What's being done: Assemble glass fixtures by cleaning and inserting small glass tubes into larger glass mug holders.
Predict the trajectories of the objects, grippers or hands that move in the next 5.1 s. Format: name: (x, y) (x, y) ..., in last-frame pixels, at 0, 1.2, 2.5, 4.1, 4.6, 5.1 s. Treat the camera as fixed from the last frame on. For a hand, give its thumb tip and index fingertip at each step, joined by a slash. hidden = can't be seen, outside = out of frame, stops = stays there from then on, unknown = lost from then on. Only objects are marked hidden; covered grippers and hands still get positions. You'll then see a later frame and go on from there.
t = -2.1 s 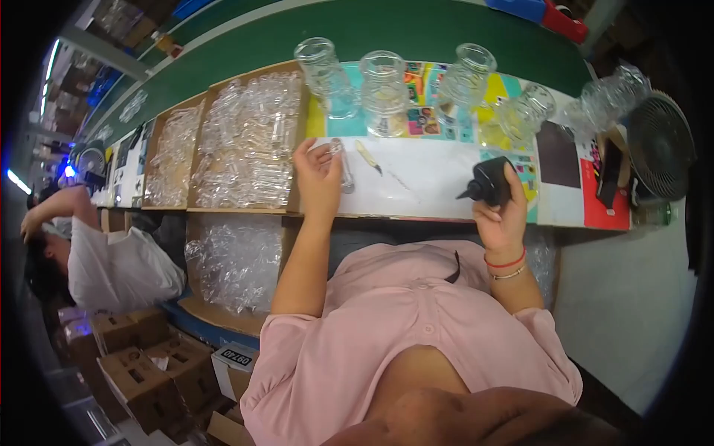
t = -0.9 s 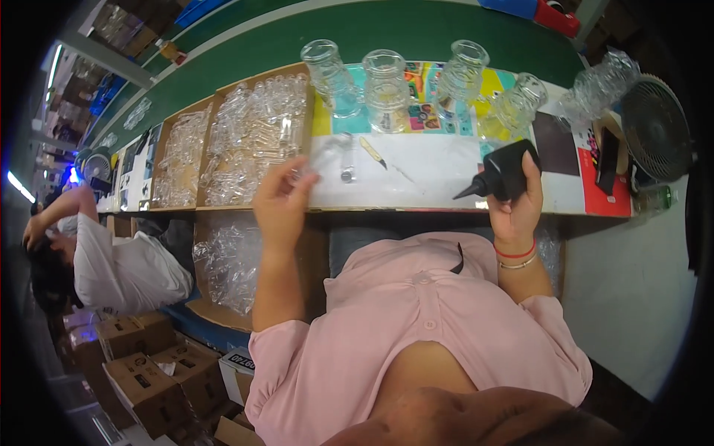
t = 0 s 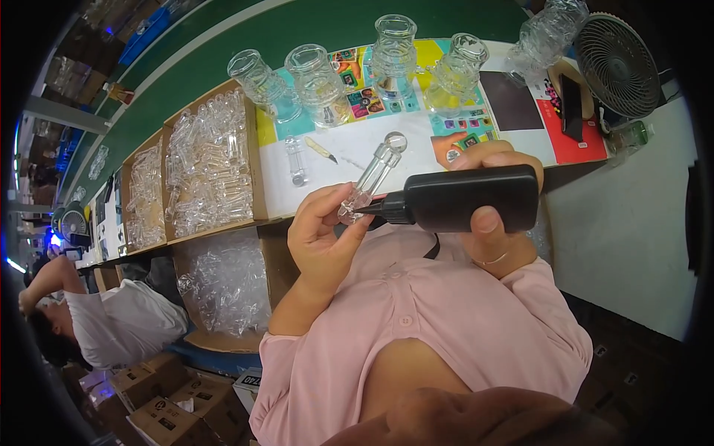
black glue bottle: (463, 200) (470, 208) (465, 257) (523, 117) (533, 116) (533, 118)
small glass tube: (374, 176) (372, 184) (361, 212) (372, 187) (383, 181) (428, 200)
left hand: (368, 220)/(348, 186) (367, 218)/(354, 189) (366, 229)/(348, 195) (367, 186)/(354, 164) (375, 172)/(364, 150) (412, 184)/(413, 183)
right hand: (480, 211)/(499, 151) (465, 224)/(497, 166) (452, 292)/(497, 253) (532, 121)/(519, 112) (542, 130)/(521, 111) (440, 203)/(430, 171)

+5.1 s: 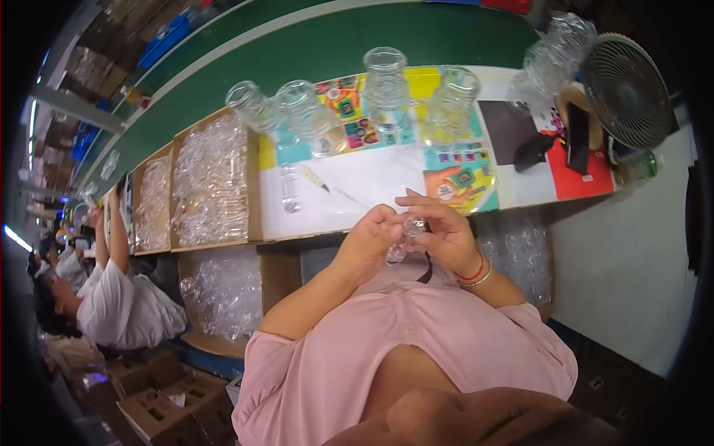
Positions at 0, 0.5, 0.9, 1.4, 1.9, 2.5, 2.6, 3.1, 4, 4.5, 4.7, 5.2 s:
large patterned glass mug: (311, 117) (315, 117) (339, 203) (350, 216) (414, 299) (310, 209) (281, 207) (312, 215) (236, 256) (276, 251) (289, 254) (346, 271)
small glass tube: (290, 187) (290, 187) (290, 187) (290, 187) (290, 187) (290, 187) (290, 187) (290, 187) (296, 193) (355, 252) (365, 257) (394, 282)
small glass tube: (406, 239) (416, 209) (417, 220) (408, 245) (389, 237) (365, 226) (341, 202) hidden hidden (271, 283) (280, 286) hidden
left hand: (391, 223)/(396, 220) (341, 145)/(296, 125) (370, 259)/(322, 185) (379, 278)/(323, 209) (406, 312)/(390, 265) (362, 259)/(305, 201) (335, 254)/(279, 205) (298, 298)/(241, 236) (253, 295)/(243, 241) (306, 299)/(277, 234) (321, 300)/(284, 235) (356, 310)/(316, 244)
right hand: (417, 243)/(410, 211) (436, 200)/(432, 172) (434, 214)/(427, 181) (416, 253)/(413, 215) (460, 248)/(403, 218) (398, 165)/(366, 153) (367, 203)/(357, 168) (331, 222)/(317, 217) (313, 191)/(301, 182) (354, 265)/(344, 232) (362, 270)/(354, 241) (370, 233)/(338, 230)

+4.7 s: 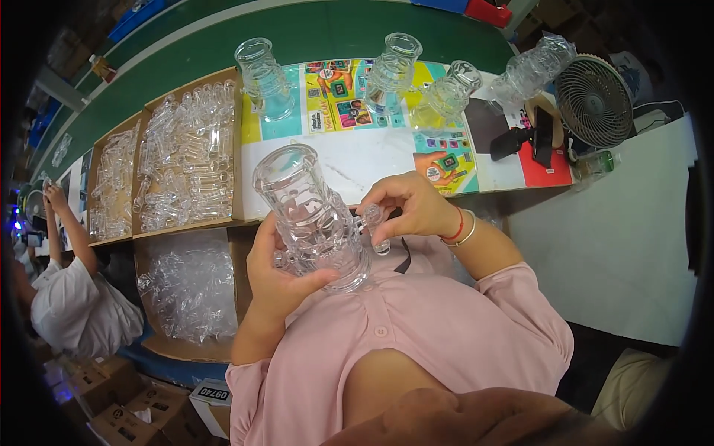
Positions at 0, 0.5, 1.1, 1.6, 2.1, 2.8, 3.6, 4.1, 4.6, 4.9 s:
large patterned glass mug: (312, 219) (377, 233) (427, 331) (398, 224) (399, 223) (151, 83) (185, 61) stops
small glass tube: (377, 227) (410, 250) (423, 251) (433, 252) (438, 253) hidden hidden hidden hidden hidden
small glass tube: (288, 262) hidden hidden (361, 271) (361, 256) hidden hidden hidden hidden hidden
left hand: (339, 274)/(290, 205) (371, 284)/(327, 214) (386, 340)/(399, 249) (338, 198)/(378, 196) (378, 289)/(369, 231) (138, 97)/(147, 99) (202, 88)/(200, 85) (239, 162)/(220, 152) (217, 168)/(214, 168) (213, 173)/(209, 175)
right hand: (377, 240)/(365, 211) (403, 195)/(361, 195) (442, 294)/(389, 304) (412, 170)/(373, 201) (444, 177)/(388, 189) (390, 191)/(386, 167) (389, 188)/(386, 172) (386, 182)/(384, 169) (383, 185)/(381, 173) (373, 196)/(374, 176)

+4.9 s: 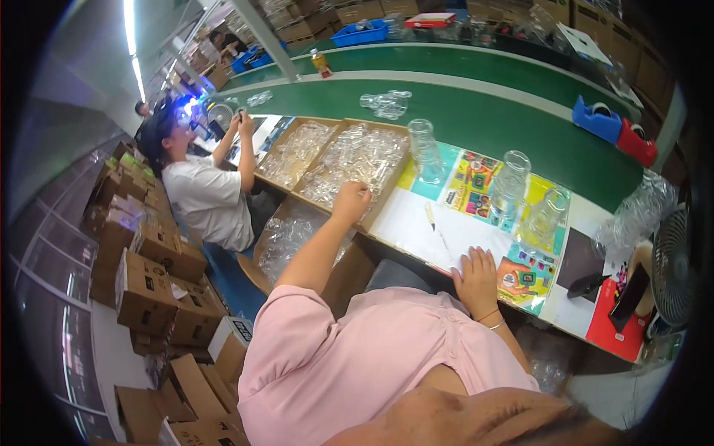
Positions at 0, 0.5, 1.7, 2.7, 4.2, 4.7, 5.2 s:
black glue bottle: (583, 285) (583, 285) (583, 285) (583, 285) (578, 297) (492, 296) (512, 246)
left hand: (367, 191)/(365, 191) (365, 197)/(363, 196) (375, 197)/(373, 191) (306, 177)/(298, 174) (440, 243)/(445, 227) (439, 253)/(445, 235) (442, 241)/(444, 221)
right hand: (458, 271)/(467, 257) (450, 282)/(462, 260) (456, 280)/(466, 254) (456, 284)/(470, 258) (558, 301)/(582, 289) (476, 327)/(502, 280) (512, 280)/(531, 247)

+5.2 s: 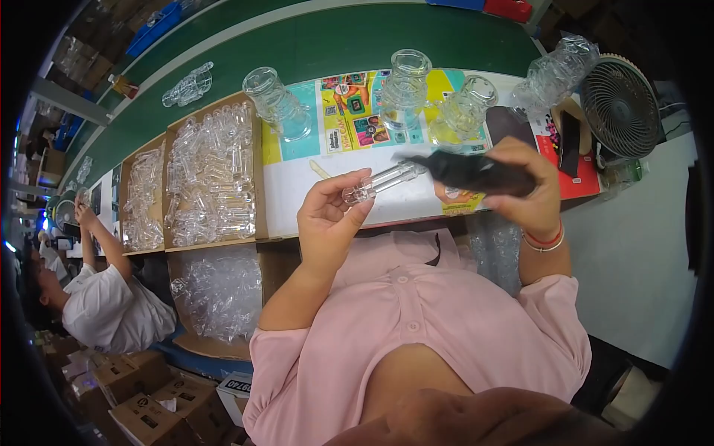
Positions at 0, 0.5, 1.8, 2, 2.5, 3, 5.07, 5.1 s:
black glue bottle: (477, 174) (513, 138) (484, 212) (480, 217) (481, 217) (481, 236) (491, 161) (490, 156)
small glass tube: (382, 183) (387, 184) (408, 206) (408, 204) (407, 208) (397, 212) (380, 217) (368, 208)
left hand: (370, 205)/(357, 180) (374, 214)/(358, 189) (393, 245)/(374, 221) (393, 245)/(374, 221) (392, 246)/(378, 226) (387, 242)/(378, 222) (374, 222)/(357, 195) (361, 211)/(346, 187)
right hand: (488, 207)/(494, 160) (540, 166)/(534, 116) (492, 223)/(490, 177) (484, 225)/(486, 182) (484, 223)/(484, 184) (475, 248)/(494, 200) (518, 146)/(491, 134) (518, 143)/(491, 132)

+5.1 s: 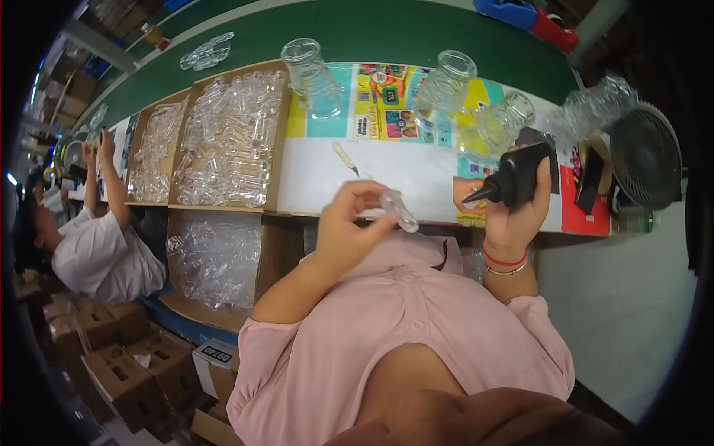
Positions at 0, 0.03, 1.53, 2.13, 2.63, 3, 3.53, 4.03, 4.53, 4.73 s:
black glue bottle: (517, 176) (517, 171) (517, 193) (514, 196) (511, 190) (516, 213) (506, 254) (510, 240) (510, 245) (503, 268)
small glass tube: (396, 210) (386, 199) (312, 144) stops
small glass tube: hidden hidden (255, 164) (403, 193) (392, 198) (427, 209) (429, 205) (429, 209) (418, 208) (415, 208)
left hand: (388, 214)/(377, 183) (378, 200)/(367, 173) (255, 172)/(237, 149) (405, 204)/(411, 178) (383, 211)/(381, 191) (405, 232)/(404, 206) (408, 238)/(403, 210) (406, 241)/(405, 216) (395, 238)/(403, 217) (397, 235)/(405, 212)
right hand: (547, 167)/(523, 149) (548, 164)/(524, 147) (547, 181)/(529, 163) (547, 186)/(527, 170) (544, 178)/(521, 166) (552, 216)/(525, 182) (509, 274)/(532, 223) (518, 255)/(525, 207) (511, 263)/(531, 212) (487, 294)/(529, 247)

